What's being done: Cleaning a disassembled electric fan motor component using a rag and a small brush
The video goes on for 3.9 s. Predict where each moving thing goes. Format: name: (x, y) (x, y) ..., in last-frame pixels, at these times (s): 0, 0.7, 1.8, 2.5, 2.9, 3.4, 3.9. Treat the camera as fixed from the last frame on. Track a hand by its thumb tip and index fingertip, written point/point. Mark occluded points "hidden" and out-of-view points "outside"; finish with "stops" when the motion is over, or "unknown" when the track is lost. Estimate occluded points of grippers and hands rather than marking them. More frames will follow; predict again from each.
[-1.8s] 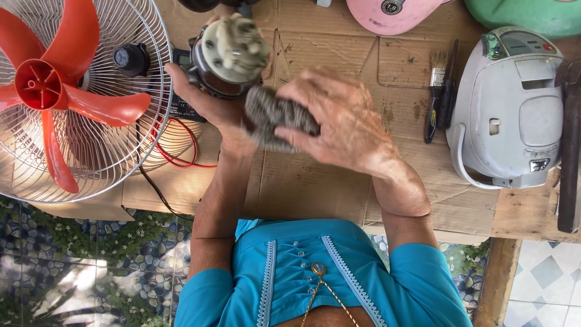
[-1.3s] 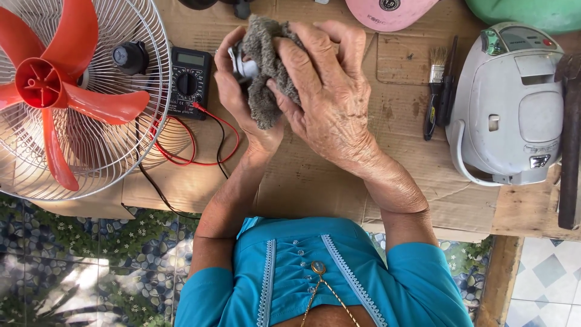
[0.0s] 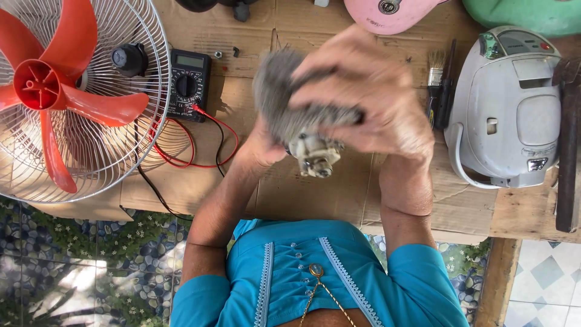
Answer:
fan motor housing with white gearbox: (313, 150) (285, 129) (286, 128) (290, 144) (261, 131) (206, 61) hidden
gray rag: (292, 98) (285, 80) (354, 42) (274, 102) (265, 88) (257, 71) (244, 70)
left hand: (289, 79)/(321, 81) (259, 71)/(290, 67) (247, 81)/(308, 73) (250, 84)/(277, 71) (228, 76)/(261, 65) (157, 64)/(204, 23) (227, 98)/(222, 53)
right hand: (305, 127)/(295, 99) (291, 93)/(291, 57) (330, 32)/(343, 9) (280, 123)/(279, 95) (267, 108)/(269, 73) (246, 106)/(260, 72) (245, 112)/(253, 69)

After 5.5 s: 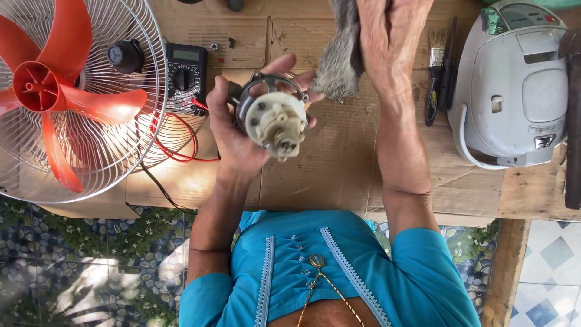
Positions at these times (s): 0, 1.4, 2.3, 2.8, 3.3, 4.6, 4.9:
fan motor housing with white gearbox: (273, 114) (234, 86) (204, 70) (245, 43) (235, 90) (306, 156) (307, 118)
gray rag: (343, 53) (255, 52) (225, 85) (206, 64) (268, 77) hidden (298, 38)
left hand: (219, 84)/(293, 62) (182, 55)/(227, 39) (208, 88)/(207, 46) (215, 62)/(192, 37) (186, 61)/(248, 42) (262, 126)/(317, 76) (256, 101)/(312, 76)
right hand: outside/(379, 0) (255, 54)/(262, 27) (202, 72)/(209, 30) (246, 102)/(221, 100) (298, 101)/(278, 84) unknown

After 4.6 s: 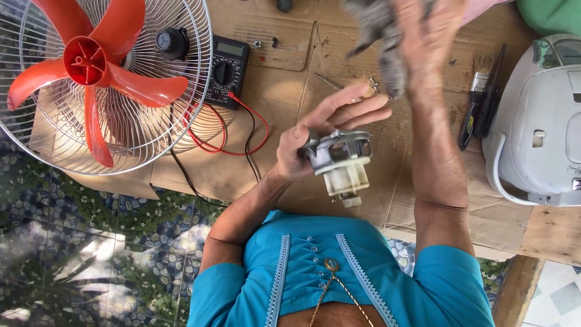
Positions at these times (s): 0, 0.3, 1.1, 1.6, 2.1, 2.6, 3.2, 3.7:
fan motor housing with white gearbox: (340, 163) (344, 126) (318, 120) (303, 71) (299, 79) (337, 114) (292, 79) (299, 79)
gray rag: hidden (347, 46) (395, 68) (361, 113) (355, 116) (426, 70) (480, 124) (417, 140)
left hand: (302, 128)/(361, 86) (297, 103)/(354, 85) (276, 84)/(348, 67) (257, 64)/(308, 38) (251, 60)/(315, 37) (289, 69)/(362, 65) (246, 59)/(305, 37) (258, 59)/(312, 43)

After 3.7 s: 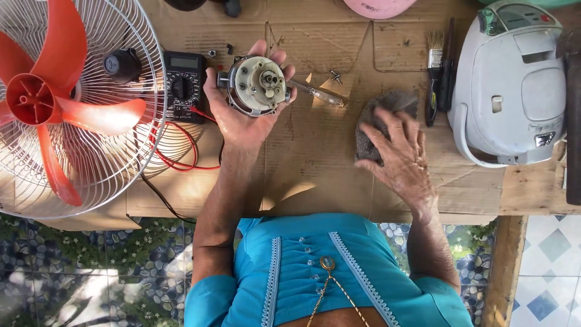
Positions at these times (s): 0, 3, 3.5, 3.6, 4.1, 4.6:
fan motor housing with white gearbox: (257, 84) (237, 70) (238, 73) (238, 72) (233, 70) (235, 68)
gray rag: (383, 125) (409, 111) stops
left hand: (210, 70)/(263, 46) (190, 59)/(237, 29) (190, 62)/(235, 32) (189, 62)/(235, 32) (185, 61)/(228, 30) (187, 63)/(233, 31)

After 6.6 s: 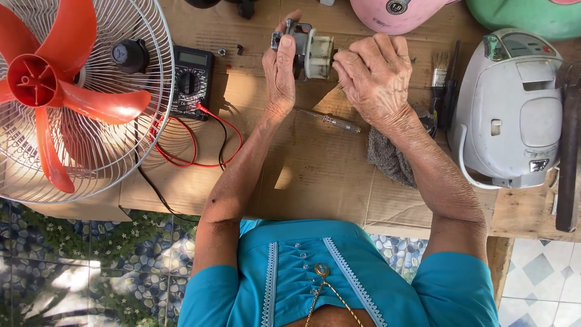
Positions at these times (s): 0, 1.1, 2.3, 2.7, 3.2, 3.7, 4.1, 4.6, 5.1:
fan motor housing with white gearbox: (305, 51) (307, 60) (314, 63) (316, 62) (288, 53) (286, 63) (283, 61) (281, 65) (285, 67)
gray rag: (394, 152) (394, 152) (394, 152) (394, 152) (394, 152) (394, 152) (394, 152) (394, 138) (393, 155)
left hand: (285, 37)/(299, 16) (293, 50)/(296, 24) (307, 50)/(307, 25) (308, 52)/(307, 25) (255, 41)/(279, 20) (245, 38)/(304, 29) (243, 38)/(302, 27) (242, 37)/(302, 27) (248, 36)/(308, 29)
right hand: (337, 51)/(340, 60) (335, 63)/(339, 68) (340, 77)/(345, 69) (348, 79)/(350, 76) (351, 96)/(361, 87) (348, 90)/(357, 77) (332, 118)/(320, 111) (380, 147)/(401, 117) (400, 152)/(412, 150)

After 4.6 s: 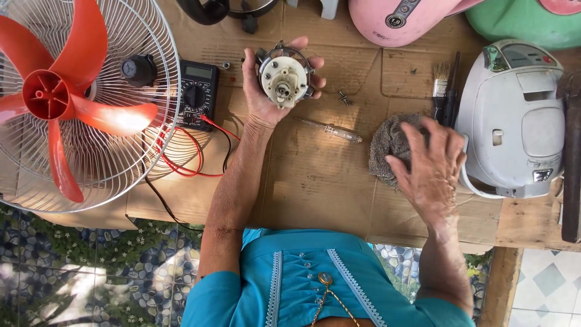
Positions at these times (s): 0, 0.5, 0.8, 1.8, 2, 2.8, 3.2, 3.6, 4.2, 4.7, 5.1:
fan motor housing with white gearbox: (284, 77) (288, 79) (285, 75) (288, 73) (289, 74) (287, 70) (290, 67) (286, 70) (286, 70) (289, 70) (298, 68)
gray rag: (396, 148) (394, 164) (425, 138) (405, 154) (405, 154) (431, 143) stops
small black-handled paintbrush: (439, 98) (439, 98) (439, 98) (438, 99) (428, 100) (516, 89) (439, 81) (223, 164) (352, 75) outside (382, 31)
left hand: (247, 51)/(305, 41) (252, 50)/(310, 43) (248, 50)/(304, 40) (250, 50)/(304, 43) (251, 50)/(305, 43) (251, 48)/(302, 41) (255, 45)/(307, 40) (257, 53)/(301, 44) (250, 48)/(300, 43) (253, 46)/(307, 41) (263, 40)/(319, 41)
right hand: (383, 157)/(403, 126) (403, 161)/(415, 159) (416, 142)/(441, 126) (423, 115)/(446, 99) (419, 111)/(439, 112) (509, 92)/(513, 85) (459, 95)/(451, 79) (288, 187)/(261, 144) (273, 281)/(264, 273) (475, 26)/(485, 18) (388, 74)/(386, 30)

